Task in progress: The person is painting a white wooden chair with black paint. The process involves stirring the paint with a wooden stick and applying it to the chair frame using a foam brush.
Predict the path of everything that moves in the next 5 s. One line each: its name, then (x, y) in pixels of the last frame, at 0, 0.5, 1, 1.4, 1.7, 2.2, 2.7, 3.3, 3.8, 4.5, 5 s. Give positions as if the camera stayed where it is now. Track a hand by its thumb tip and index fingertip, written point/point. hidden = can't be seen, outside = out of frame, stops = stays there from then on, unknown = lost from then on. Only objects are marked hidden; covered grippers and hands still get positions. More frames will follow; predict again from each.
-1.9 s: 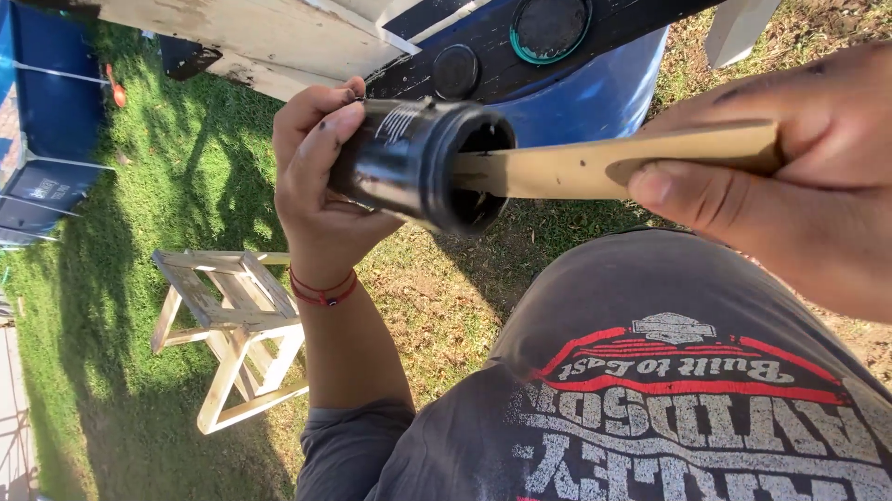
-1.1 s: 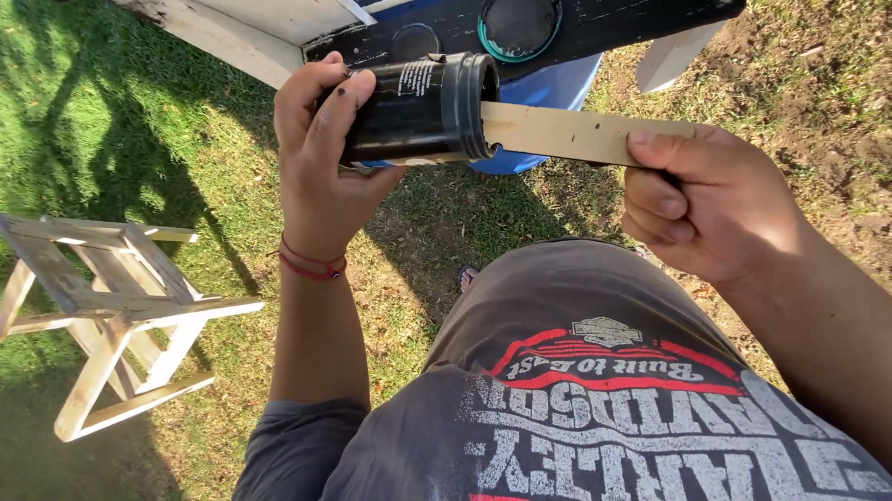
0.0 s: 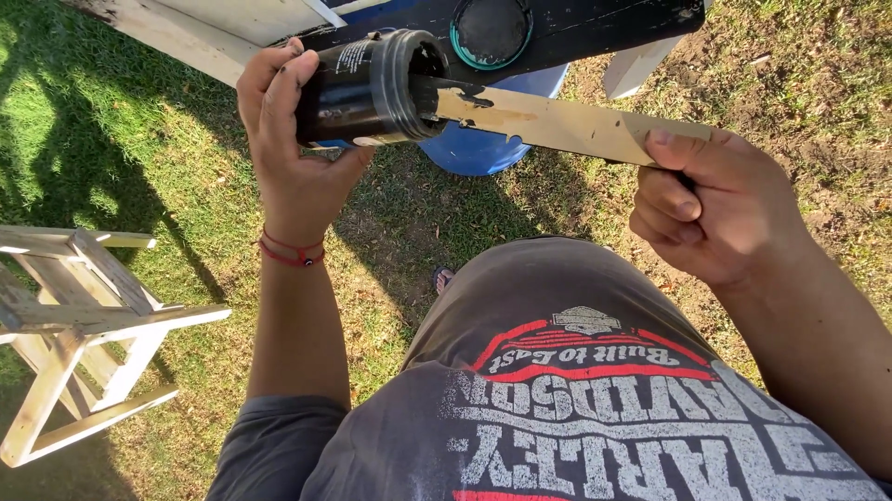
black paint jar: (369, 92) (365, 79) (369, 61) (344, 84) (362, 127) (503, 142) (504, 130) (503, 129) (501, 130) (399, 219) (360, 247)
wooden stir stick: (564, 125) (571, 105) (588, 51) (606, 36) (575, 53) (565, 47) (569, 32) (564, 14) (570, 19) (545, 55) outside
left hand: (372, 123)/(313, 63) (388, 121)/(313, 53) (390, 101)/(317, 40) (370, 123)/(288, 69) (387, 165)/(313, 110) (487, 184)/(487, 113) (485, 173)/(486, 100) (486, 171)/(486, 96) (485, 173)/(483, 94) (410, 266)/(377, 188) (380, 291)/(337, 218)
right hand: (653, 144)/(613, 141) (675, 136)/(666, 145) (702, 97)/(689, 96) (674, 65)/(656, 67) (626, 86)/(622, 74) (624, 79)/(621, 62) (631, 66)/(626, 48) (632, 60)/(628, 38) (641, 64)/(630, 49) (654, 145)/(631, 101) outside

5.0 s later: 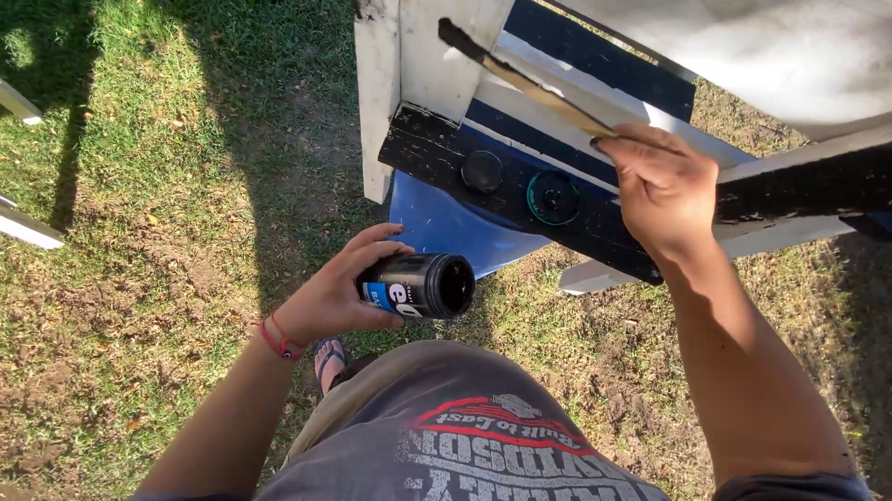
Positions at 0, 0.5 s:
black paint jar: (415, 285) (385, 276)
wooden stir stick: (537, 90) (536, 72)
left hand: (408, 330)/(412, 252) (380, 321)/(379, 247)
right hand: (611, 148)/(595, 151) (601, 114)/(589, 115)

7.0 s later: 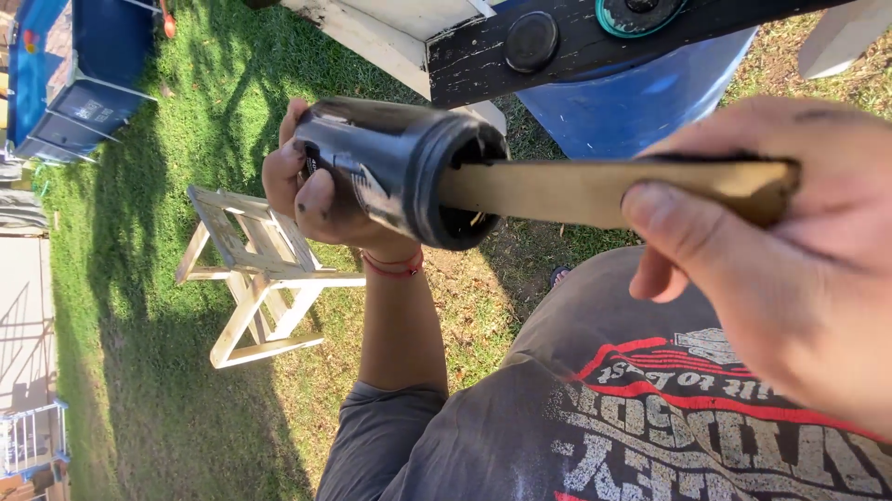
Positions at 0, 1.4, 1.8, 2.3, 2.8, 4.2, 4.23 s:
black paint jar: (397, 170) (488, 38) (505, 25) (483, 53) (445, 59) stops
wooden stir stick: hidden (701, 37) outside outside outside outside outside
left hand: (389, 144)/(324, 172) (478, 61)/(431, 36) (503, 60)/(454, 21) (517, 92)/(446, 63) (489, 80)/(430, 74) (663, 19)/outside (662, 19)/outside

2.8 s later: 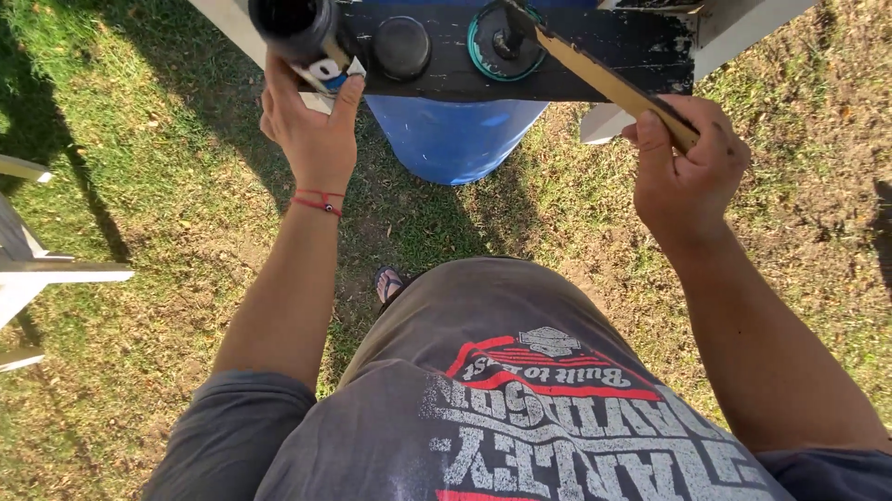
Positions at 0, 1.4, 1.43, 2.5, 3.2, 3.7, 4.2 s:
black paint jar: (307, 35) (307, 31) (307, 31) (307, 31) (307, 31) (276, 59) (249, 219)
wooden stir stick: (602, 78) (590, 68) (593, 64) (535, 97) (494, 29) outside outside
left hand: (359, 77)/(281, 44) (528, 75)/outside (528, 75)/outside (566, 163)/(574, 104) (419, 128)/(356, 68) (326, 93)/(240, 54) (306, 236)/(222, 203)
right hand: (647, 111)/(655, 102) (638, 104)/(643, 94) (644, 102)/(649, 89) (661, 166)/(658, 149) (547, 117)/(543, 92) (491, 17)/(488, 7) outside

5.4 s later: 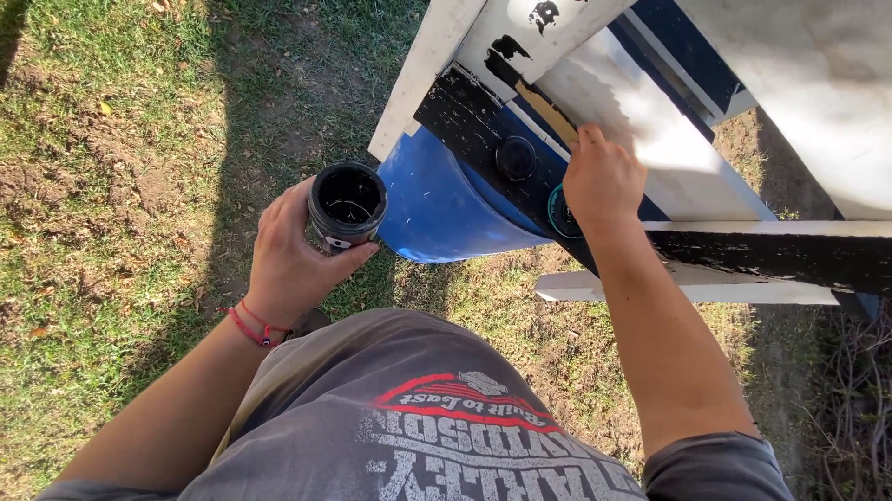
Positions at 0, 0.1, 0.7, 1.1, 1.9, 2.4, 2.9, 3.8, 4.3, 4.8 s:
black paint jar: (343, 209) (343, 208) (454, 119) (483, 89) (490, 102) stops
wooden stir stick: (537, 100) (538, 103) (600, 248) (598, 312) (688, 325) (598, 352) (630, 376) (588, 254) (560, 190) (554, 180)
small black paint roller: hidden hidden hidden hidden outside hidden hidden (720, 303) (728, 255) (891, 255)
left hand: (373, 254)/(327, 187) (371, 252)/(326, 185) (466, 164)/(444, 106) (498, 133)/(476, 70) (680, 355)/(681, 359) (604, 389)/(596, 386) (627, 426)/(632, 433) (572, 287)/(538, 301) (519, 241)/(509, 269) (508, 218)/(516, 210)
right hand: (574, 144)/(585, 135) (578, 146)/(589, 139) (599, 291)/(593, 284) (591, 360)/(581, 351) (767, 392)/(748, 373) unknown

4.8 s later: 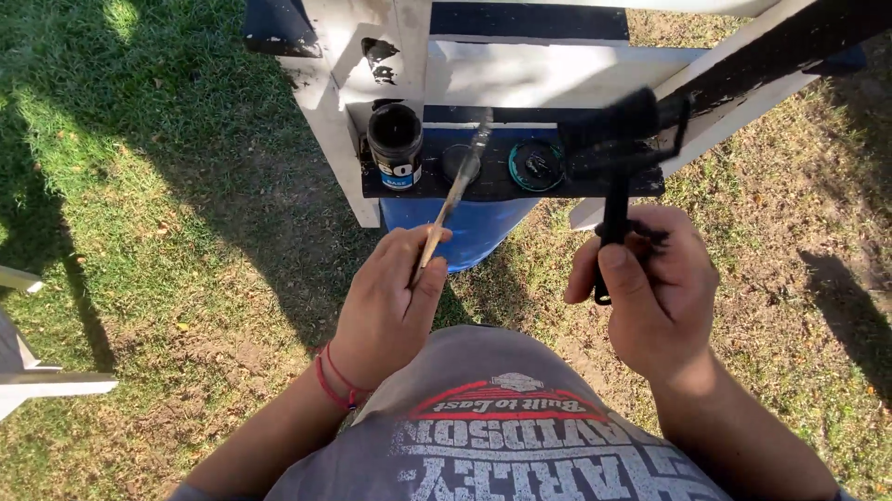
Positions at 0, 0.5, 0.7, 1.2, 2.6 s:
wooden stir stick: (450, 203) (473, 217) (463, 235) (459, 249) (468, 263)
small black paint roller: (620, 174) (604, 221) (603, 218) (588, 213) (608, 217)
left hand: (436, 257)/(444, 241) (413, 265)/(411, 227) (397, 261)/(402, 229) (387, 269)/(401, 245) (401, 247)/(397, 235)
right hand: (603, 246)/(595, 234) (658, 206)/(657, 199) (671, 202)/(649, 188) (669, 219)/(627, 182) (690, 220)/(665, 180)

